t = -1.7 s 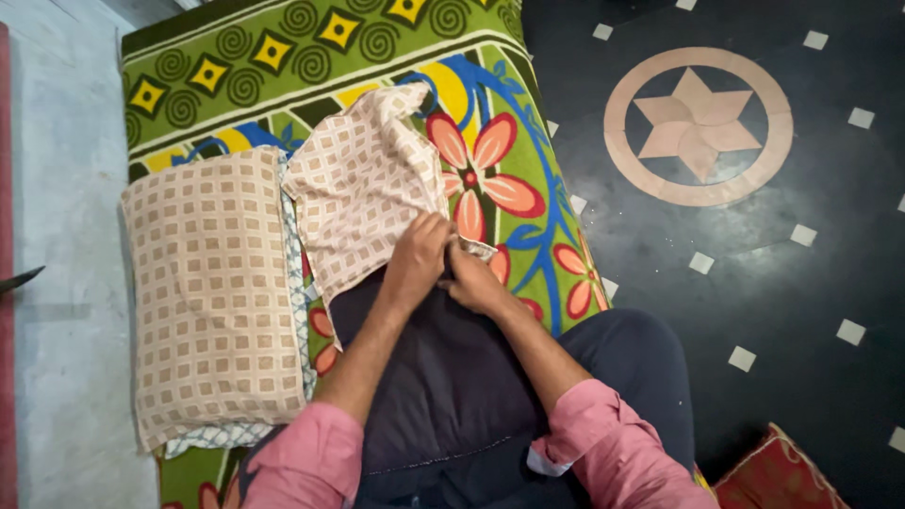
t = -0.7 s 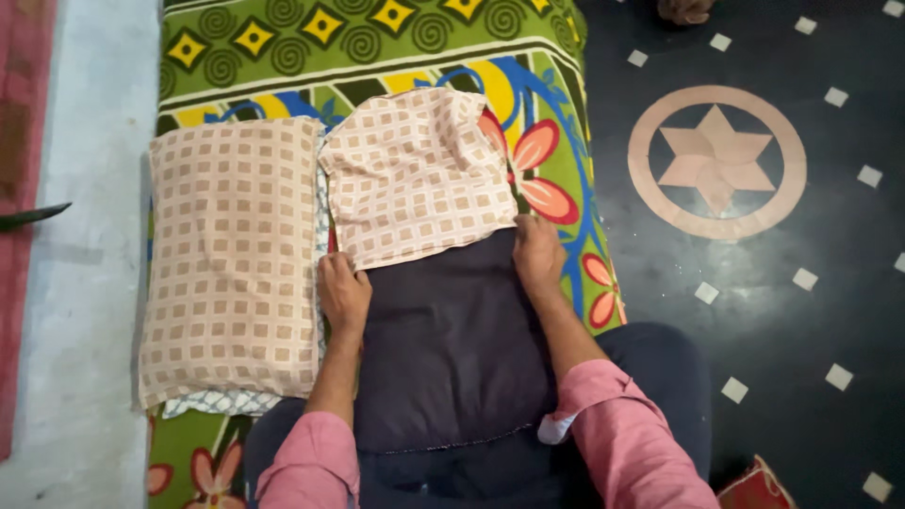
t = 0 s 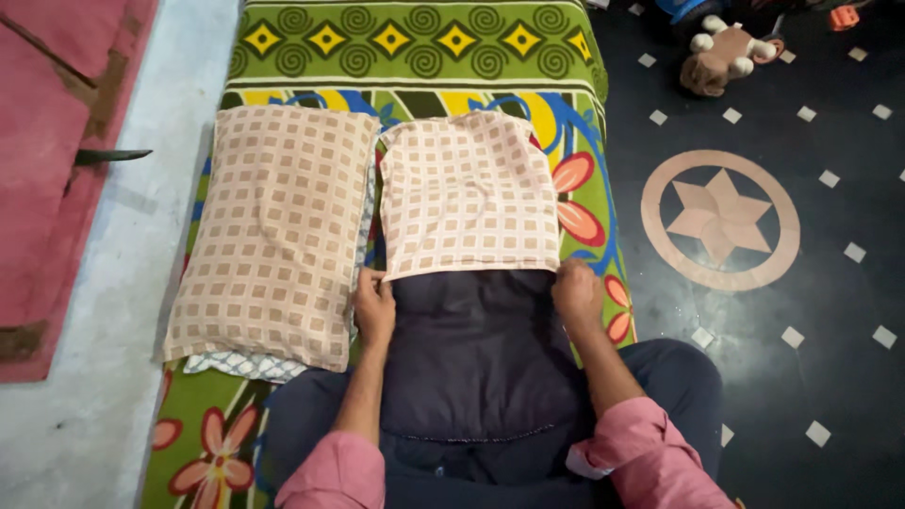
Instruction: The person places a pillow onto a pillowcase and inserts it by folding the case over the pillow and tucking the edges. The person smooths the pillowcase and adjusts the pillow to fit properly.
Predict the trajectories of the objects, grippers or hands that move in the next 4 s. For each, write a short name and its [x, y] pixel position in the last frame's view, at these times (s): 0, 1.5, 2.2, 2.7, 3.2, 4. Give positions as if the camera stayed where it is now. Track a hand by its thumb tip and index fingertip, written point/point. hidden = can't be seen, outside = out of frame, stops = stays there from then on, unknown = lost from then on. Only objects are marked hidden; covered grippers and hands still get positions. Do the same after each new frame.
beige checked pillowcase: [470, 198] [451, 193] [453, 179] [457, 187] [454, 184] [464, 181]
dark navy pillow: [474, 346] [471, 340] [471, 327] [473, 340] [473, 333] [483, 340]
left hand: [387, 279]/[382, 276] [381, 275]/[388, 275] [379, 277]/[390, 271] [382, 299]/[384, 297] [384, 293]/[378, 273] [508, 241]/[511, 237]
right hand: [566, 274]/[562, 273] [529, 268]/[553, 267] [537, 267]/[529, 257] [537, 265]/[539, 265] [543, 258]/[552, 250] [511, 271]/[530, 272]

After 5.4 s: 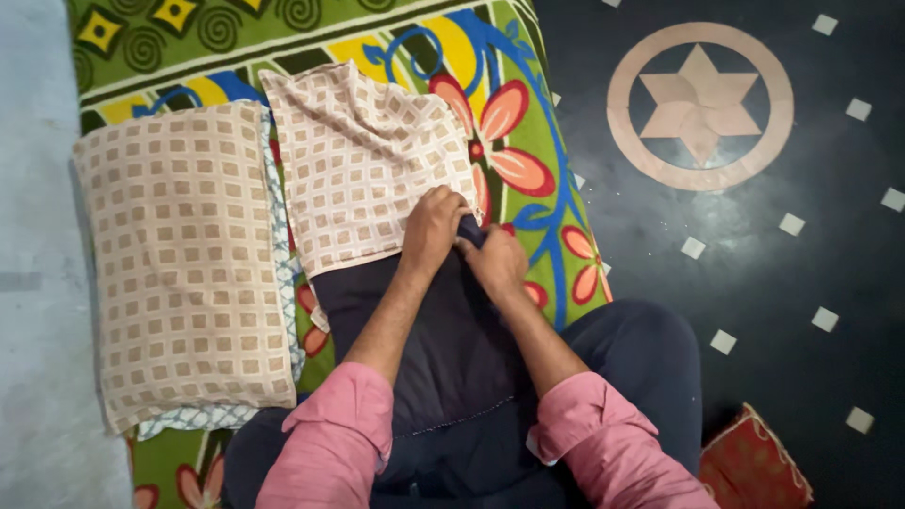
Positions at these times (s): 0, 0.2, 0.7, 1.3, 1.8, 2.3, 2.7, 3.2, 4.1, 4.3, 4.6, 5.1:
beige checked pillowcase: [365, 167] [371, 160] [374, 160] [364, 168] [381, 164] [367, 159] [350, 156] [371, 157] [367, 181] [371, 175] [360, 170] [362, 171]
dark navy pillow: [431, 336] [439, 334] [442, 331] [405, 334] [422, 325] [416, 311] [391, 304] [404, 308] [409, 333] [410, 330] [401, 327] [397, 327]
left hand: [465, 210]/[462, 208] [482, 207]/[476, 204] [457, 235]/[448, 236] [309, 266]/[298, 254] [341, 266]/[344, 259] [355, 274]/[353, 274] [351, 279]/[352, 277] [342, 279]/[336, 277] [354, 278]/[346, 279] [346, 270]/[339, 269] [343, 275]/[330, 265] [329, 275]/[321, 271]
right hand: [460, 240]/[487, 235] [470, 239]/[478, 234] [467, 232]/[484, 221] [444, 234]/[458, 214] [330, 337]/[331, 279] [349, 299]/[349, 279] [343, 271]/[339, 252] [342, 304]/[342, 276] [493, 250]/[476, 240] [473, 248]/[466, 243] [473, 229]/[477, 212] [488, 244]/[488, 241]

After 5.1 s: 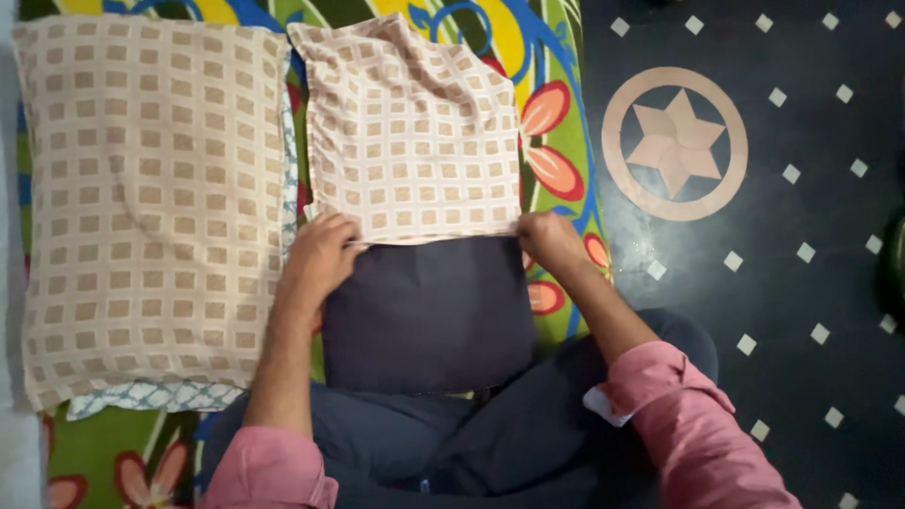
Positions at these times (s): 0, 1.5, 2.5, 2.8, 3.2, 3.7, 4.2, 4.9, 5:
beige checked pillowcase: [413, 139] [409, 119] [402, 64] [402, 66] [412, 107] [413, 116] [411, 116] [415, 125] [415, 124]
dark navy pillow: [428, 308] [441, 325] [445, 232] [447, 238] [465, 266] [474, 282] [469, 282] [460, 283] [460, 277]
left hand: [363, 246]/[354, 239] [404, 256]/[365, 223] [373, 201]/[347, 165] [355, 178]/[351, 162] [365, 253]/[363, 247] [403, 272]/[391, 247] [410, 274]/[408, 271] [356, 278]/[351, 268] [352, 279]/[349, 270]
right hand: [524, 233]/[525, 230] [435, 225]/[451, 174] [501, 188]/[507, 173] [505, 167]/[508, 150] [530, 188]/[531, 179] [503, 220]/[498, 198] [503, 219]/[502, 216] [542, 198]/[536, 194] [542, 197]/[537, 194]

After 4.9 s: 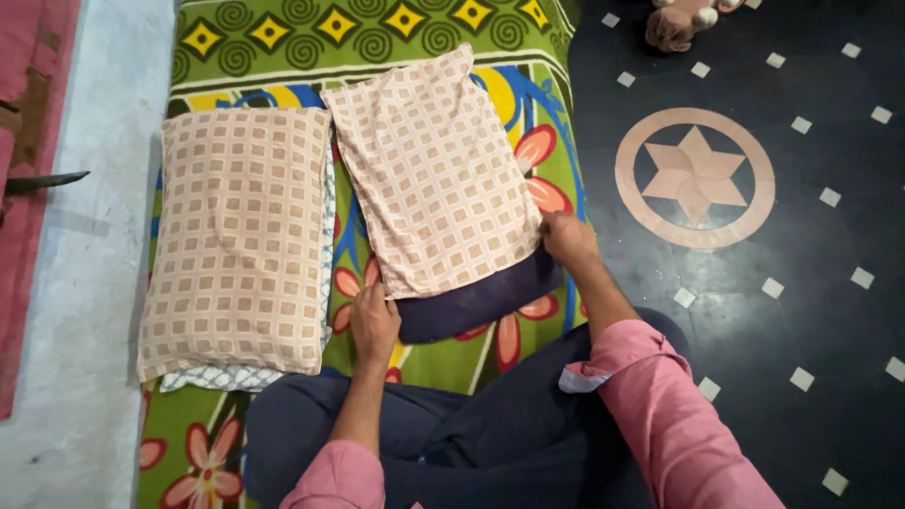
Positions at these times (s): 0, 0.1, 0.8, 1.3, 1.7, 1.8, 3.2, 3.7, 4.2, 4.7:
beige checked pillowcase: [436, 177] [437, 176] [439, 184] [431, 185] [435, 193] [436, 195] [440, 195] [437, 189] [435, 188] [373, 167]
dark navy pillow: [478, 304] [479, 300] [483, 300] [484, 308] [474, 314] [476, 317] [477, 322] [486, 311] [495, 307] [407, 300]
left hand: [390, 298]/[385, 289] [387, 299]/[384, 291] [388, 319]/[388, 323] [417, 316]/[406, 304] [418, 321]/[413, 319] [418, 324]/[413, 321] [434, 292]/[429, 289] [412, 295]/[399, 273] [425, 292]/[412, 258] [369, 258]/[363, 235]
right hand: [548, 231]/[544, 228] [551, 231]/[547, 229] [562, 242]/[562, 242] [527, 263]/[524, 246] [506, 279]/[504, 273] [508, 282]/[506, 277] [506, 280]/[504, 278] [522, 233]/[533, 213] [511, 217]/[523, 214] [384, 218]/[384, 193]

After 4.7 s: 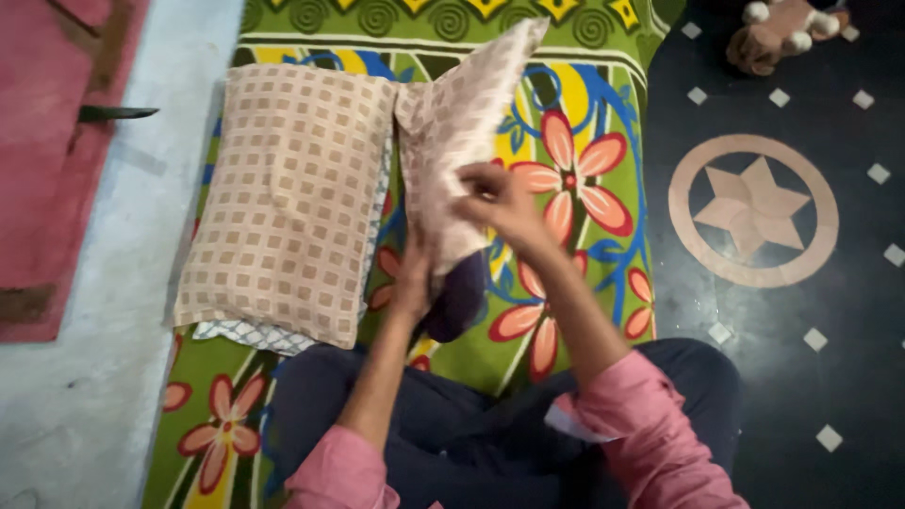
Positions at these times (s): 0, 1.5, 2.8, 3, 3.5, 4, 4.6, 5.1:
beige checked pillowcase: [450, 153] [508, 113] [527, 179] [528, 177] [528, 171] [532, 173] [518, 180] [515, 183]
dark navy pillow: [458, 294] [504, 246] [517, 313] [518, 306] [515, 302] [517, 304] [505, 309] [502, 309]
left hand: [425, 244]/[419, 219] [433, 224]/[413, 213] [460, 270]/[463, 266] [474, 257]/[468, 243] [491, 222]/[489, 211] [486, 242]/[487, 239] [432, 205]/[426, 210] [418, 238]/[419, 239]
right hand: [456, 209]/[459, 182] [576, 197]/[598, 180] [573, 272]/[578, 266] [564, 257]/[569, 250] [560, 233]/[561, 227] [566, 249]/[566, 246] [592, 221]/[599, 218] [596, 230]/[608, 216]

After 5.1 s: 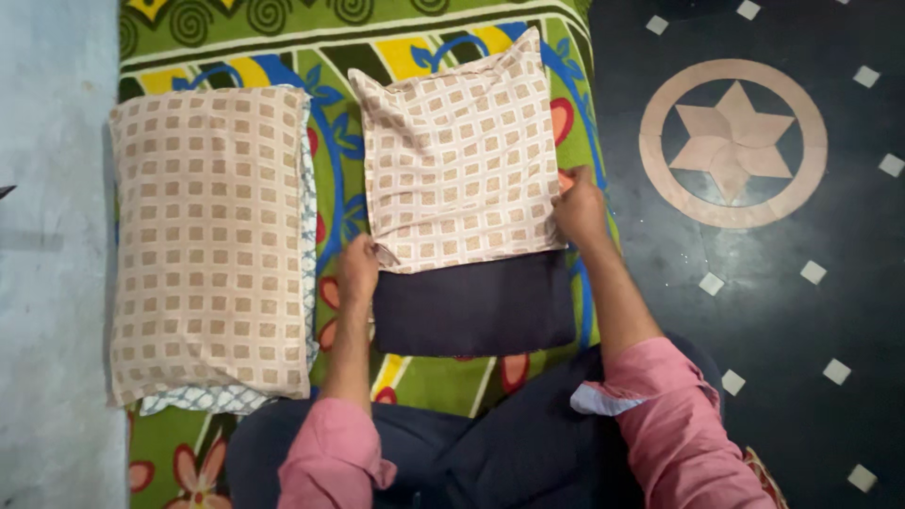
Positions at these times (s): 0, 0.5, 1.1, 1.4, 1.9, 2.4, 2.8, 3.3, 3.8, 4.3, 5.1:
beige checked pillowcase: [460, 163] [456, 171] [458, 176] [458, 175] [505, 109] [452, 175] [436, 170] [444, 176] stops
dark navy pillow: [471, 304] [473, 310] [484, 318] [473, 318] [370, 192] [317, 153] [291, 149] [299, 168] [300, 168] [307, 152] [302, 146]
left hand: [368, 243]/[371, 243] [364, 225]/[360, 229] [384, 228]/[370, 225] [387, 186]/[380, 186] [386, 8]/outside [489, 198]/[489, 183] [458, 275]/[449, 280] [433, 263]/[430, 278] [428, 240]/[423, 260] [425, 232]/[409, 233] [329, 197]/[319, 201]
right hand: [559, 199]/[569, 180] [556, 207]/[562, 200] [539, 193]/[554, 183] [523, 201]/[531, 184] [497, 222]/[479, 216] [458, 286]/[458, 279] [504, 263]/[513, 247] [480, 266]/[494, 262] [480, 253]/[487, 247] [485, 249]/[486, 242] [504, 224]/[508, 228]

